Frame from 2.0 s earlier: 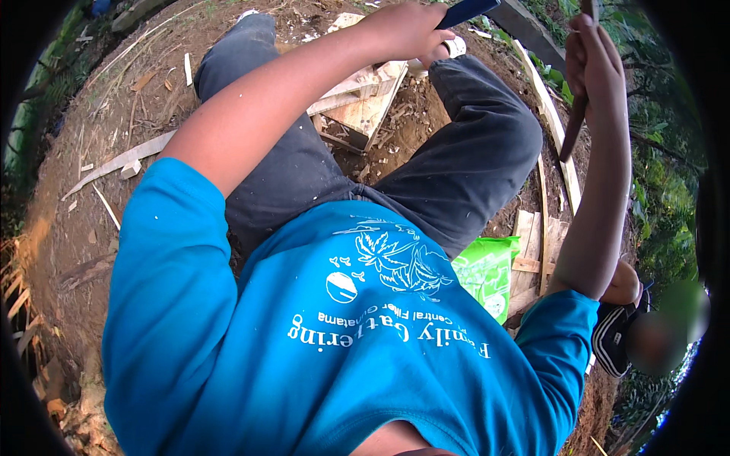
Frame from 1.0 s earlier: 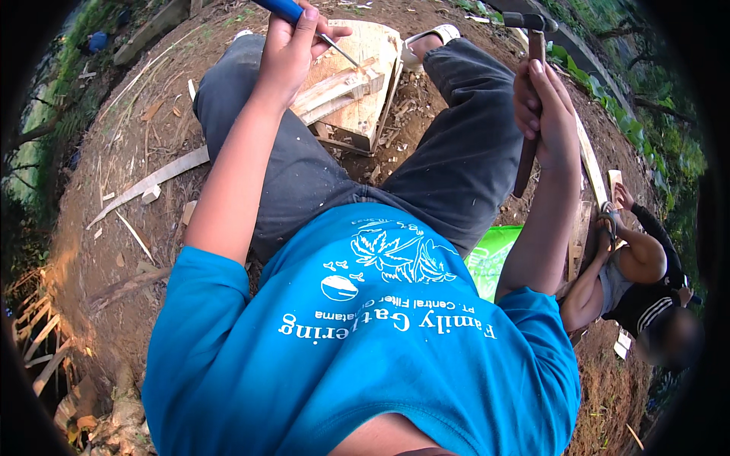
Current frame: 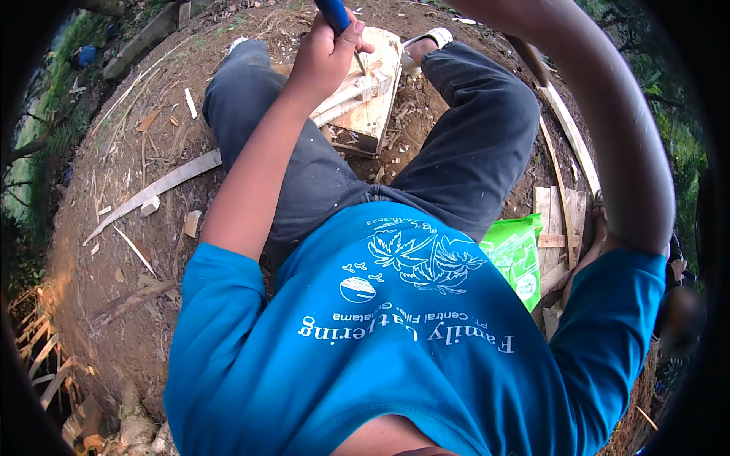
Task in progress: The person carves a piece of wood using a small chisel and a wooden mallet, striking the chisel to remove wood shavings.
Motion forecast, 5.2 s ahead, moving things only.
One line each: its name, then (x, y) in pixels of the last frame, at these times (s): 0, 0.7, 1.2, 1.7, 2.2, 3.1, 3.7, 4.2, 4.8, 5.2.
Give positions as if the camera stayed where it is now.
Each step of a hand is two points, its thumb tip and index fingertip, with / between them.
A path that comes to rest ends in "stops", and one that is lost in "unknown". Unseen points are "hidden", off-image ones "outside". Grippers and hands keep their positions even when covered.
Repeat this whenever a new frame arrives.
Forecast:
blue-handled chisel: (342, 27) (344, 32) (284, 62) (260, 74) (302, 72) (458, 80) outside (332, 20) outside outside
wooden-handled ball-peen hammer: (519, 43) (527, 59) (409, 84) (411, 80) (412, 95) (516, 76) hidden outside outside (487, 18)
small notched piece of wood: (348, 98) (348, 98) (347, 94) (339, 106) (348, 122) stops
left hand: (356, 24)/(354, 24) (357, 31)/(354, 29) (283, 47)/(289, 50) (264, 59)/(269, 59) (312, 60)/(314, 62) (202, 228)/(171, 224) (309, 288)/(282, 255) (298, 297)/(287, 277) (288, 290)/(279, 281) (167, 207)/(152, 180)
right hand: outside outside (376, 62)/(390, 67) (381, 81)/(389, 72) (391, 108)/(389, 86) (471, 34)/(492, 28) unknown

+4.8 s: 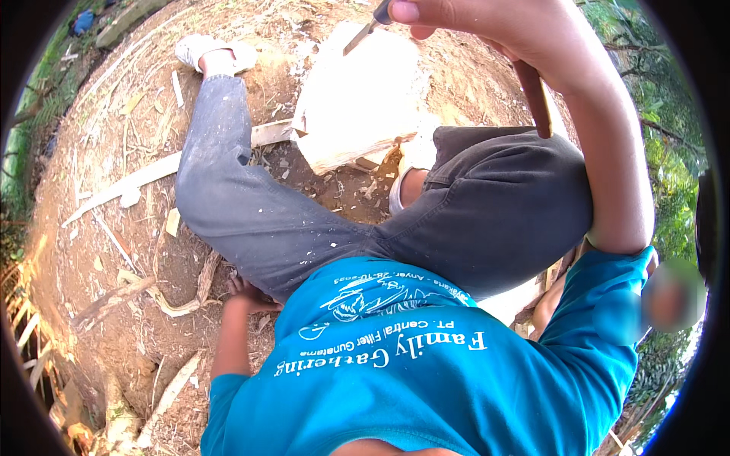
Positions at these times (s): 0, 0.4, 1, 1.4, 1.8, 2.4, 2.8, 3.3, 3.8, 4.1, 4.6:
blue-handled chisel: (382, 14) (464, 27) (427, 16) (430, 2) (406, 38) (424, 54) (408, 34) (394, 30) (390, 31) (396, 30) (410, 31)
wooden-handled ball-peen hammer: (522, 63) (541, 87) (524, 59) (488, 19) (451, 36) (466, 49) (454, 38) (459, 29) (459, 31) (538, 50) (558, 36)
small notched piece of wood: (356, 141) (356, 141) (356, 141) (353, 138) (329, 120) (349, 114) (357, 125) stops
left hand: (270, 297)/(261, 286) (148, 212)/(133, 182) (209, 164)/(215, 119) (356, 152)/(336, 107) (334, 140)/(316, 97) (354, 136)/(334, 94) (401, 75)/(384, 34) (409, 46)/(397, 39) (415, 39)/(407, 27) (420, 37)/(410, 33) (429, 38)/(421, 35)
right hand: (383, 11)/outside (454, 29)/(453, 5) outside outside (400, 47)/(400, 24) (425, 63)/(422, 37) (401, 41)/(406, 21) (399, 13)/(421, 1) (398, 16)/(420, 5) outside outside

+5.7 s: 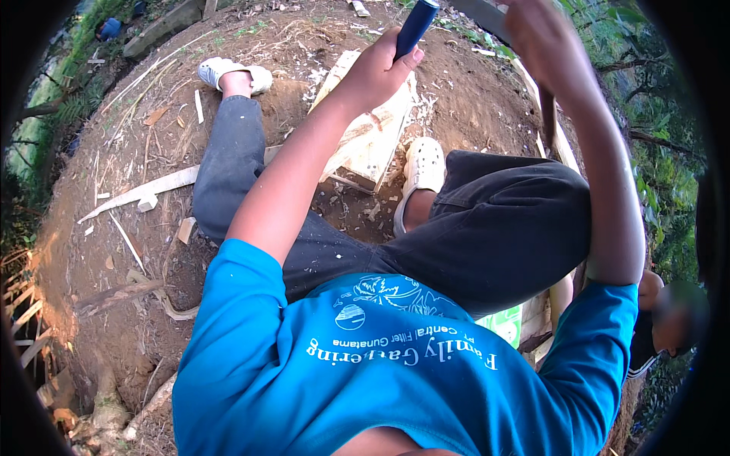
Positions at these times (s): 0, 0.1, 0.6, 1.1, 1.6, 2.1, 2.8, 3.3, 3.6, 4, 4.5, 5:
blue-handled chisel: (405, 48) (402, 48) (404, 46) (433, 59) (378, 33) (374, 35) (383, 35) (389, 34) (403, 35) (393, 37) (394, 59) (369, 80)
wooden-handled ball-peen hammer: (544, 68) (533, 60) (520, 58) (529, 47) (513, 48) (520, 55) (532, 53) (539, 67) (538, 53) (517, 76) (528, 79) (540, 80)
left hand: (421, 56)/(410, 55) (421, 54)/(410, 53) (423, 50)/(413, 52) (438, 71)/(427, 69) (402, 27)/(391, 40) (393, 29)/(384, 42) (398, 33)/(389, 43) (406, 30)/(396, 35) (410, 29)/(399, 36) (416, 30)/(405, 36) (424, 38)/(411, 45) (391, 10)/(386, 28)
right hand: outside outside/(496, 12) (486, 15)/(488, 31) (493, 7)/(482, 17) outside/(465, 16) outside/(462, 2) outside outside outside outside/(478, 11) outside/(480, 21) outside

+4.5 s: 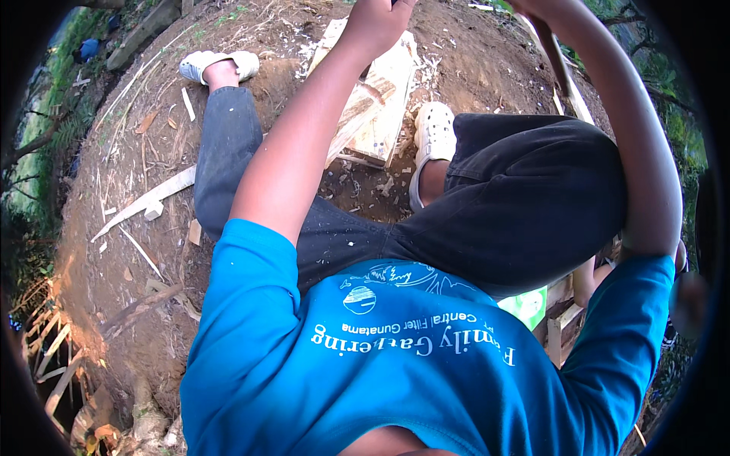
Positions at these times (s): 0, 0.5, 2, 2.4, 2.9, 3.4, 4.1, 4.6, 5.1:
blue-handled chisel: (382, 23) (356, 50) (360, 11) (376, 6) outside (309, 16) (300, 26) (309, 21) (300, 16)
wooden-handled ball-peen hammer: (544, 34) (558, 35) (550, 42) (575, 56) (578, 56) outside outside outside outside
left hand: outside/(399, 4) outside outside/(369, 16) outside/(390, 11) outside/(385, 11) outside/(320, 14) (317, 1)/(314, 26) outside/(321, 26) outside/(313, 12)

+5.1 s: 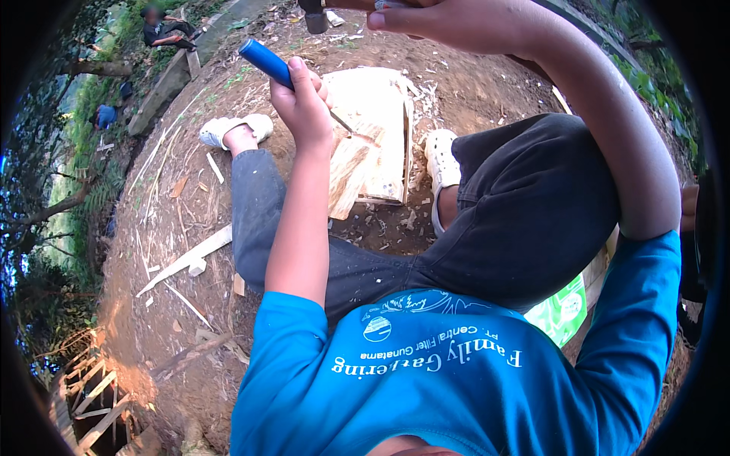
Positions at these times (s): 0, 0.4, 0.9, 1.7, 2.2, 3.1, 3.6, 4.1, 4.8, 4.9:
blue-handled chisel: (293, 82) (298, 79) (311, 68) (325, 66) (329, 53) (325, 74) (326, 84) (330, 93) (378, 69) (411, 72)
wooden-handled ball-peen hammer: (433, 23) (426, 15) (447, 24) (465, 28) (477, 22) (409, 12) (402, 9) (461, 27) outside outside
left hand: (293, 57)/(304, 76) (302, 54)/(309, 73) (323, 49)/(328, 62) (339, 43)/(339, 61) (344, 37)/(344, 53) (327, 41)/(327, 55) (333, 55)/(332, 83) (349, 67)/(345, 83) (403, 56)/(392, 70) (433, 69)/(416, 75)
right hand: (369, 12)/(401, 23) outside/(383, 8) outside outside outside (366, 10)/(382, 18) (354, 12)/(376, 26) outside/(362, 4) outside outside/(419, 1)

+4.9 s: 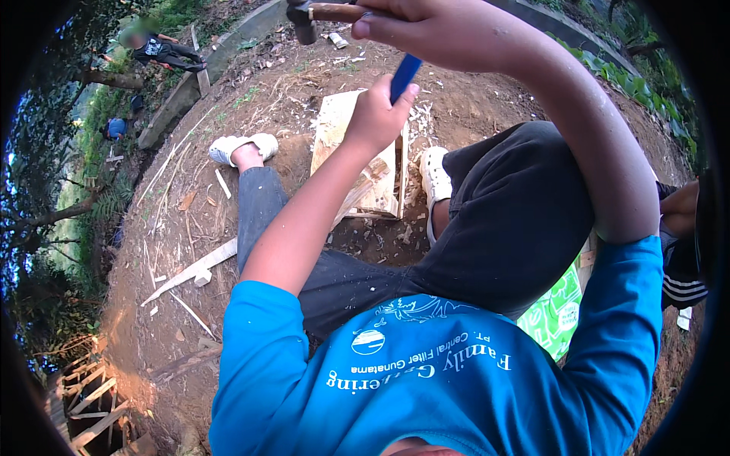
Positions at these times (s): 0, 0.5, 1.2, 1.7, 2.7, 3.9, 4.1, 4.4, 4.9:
blue-handled chisel: (398, 93) (319, 105) (312, 123) (323, 122) (277, 164) (289, 152) (285, 170) (263, 176) (278, 156)
wooden-handled ball-peen hammer: (399, 25) (396, 35) (338, 41) (240, 61) (344, 82) (224, 86) (326, 84) (334, 90) (345, 93)
left hand: (417, 89)/(403, 96) (339, 83)/(335, 103) (320, 103)/(321, 118) (341, 102)/(340, 114) (262, 152)/(277, 161) (295, 137)/(299, 149) (266, 159)/(280, 168) (240, 167)/(257, 173) (282, 138)/(290, 147)
right hand: (359, 17)/(389, 31) (349, 24)/(382, 46) (303, 32)/(347, 51) (292, 51)/(341, 66) (314, 90)/(345, 93) (292, 80)/(337, 87) (294, 90)/(335, 94) (309, 99)/(343, 102) (317, 96)/(361, 108)

